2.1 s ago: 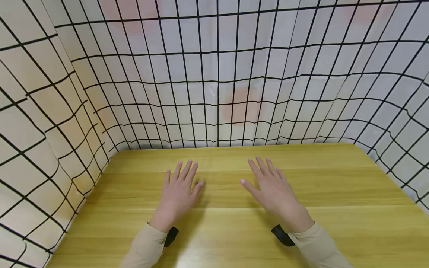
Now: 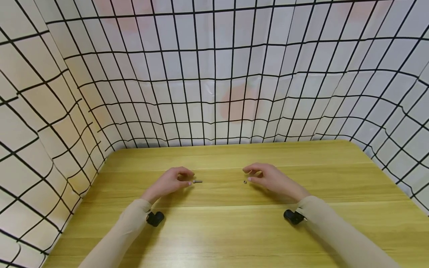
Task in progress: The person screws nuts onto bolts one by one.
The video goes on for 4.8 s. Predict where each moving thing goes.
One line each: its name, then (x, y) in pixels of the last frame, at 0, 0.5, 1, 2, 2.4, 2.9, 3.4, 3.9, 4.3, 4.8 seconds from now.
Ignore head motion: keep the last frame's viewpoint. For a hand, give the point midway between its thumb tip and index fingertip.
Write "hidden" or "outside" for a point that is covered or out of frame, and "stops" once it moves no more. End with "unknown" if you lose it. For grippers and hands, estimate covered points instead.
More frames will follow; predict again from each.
small metal bolt: (198, 182) (198, 182) (198, 181) (198, 181) (198, 179) (197, 175) (196, 168) (195, 165) (196, 162) (196, 161)
small metal nut: (245, 182) (245, 182) (245, 182) (245, 181) (245, 181) (245, 181) (245, 181) (244, 176) (241, 169) (240, 164)
left hand: (202, 178) (204, 181) (203, 181) (204, 180) (203, 178) (202, 173) (201, 167) (200, 165) (201, 163) (201, 161)
right hand: (252, 173) (251, 179) (251, 181) (252, 181) (252, 181) (252, 181) (252, 180) (251, 175) (249, 169) (248, 165)

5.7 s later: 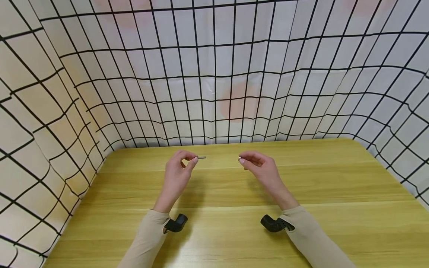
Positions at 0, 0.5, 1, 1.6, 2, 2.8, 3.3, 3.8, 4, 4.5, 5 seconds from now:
small metal bolt: (202, 157) (203, 156) (205, 156) (209, 156) (212, 156) (216, 159) (218, 162) stops
small metal nut: (239, 158) (235, 155) (232, 154) (225, 156) (223, 156) (220, 159) (222, 161) stops
left hand: (206, 158) (207, 156) (210, 156) (213, 156) (216, 157) (220, 159) (222, 162) stops
right hand: (247, 158) (243, 156) (240, 154) (233, 156) (231, 156) (229, 158) (231, 161) (232, 162) (232, 163) (234, 165) (237, 163)

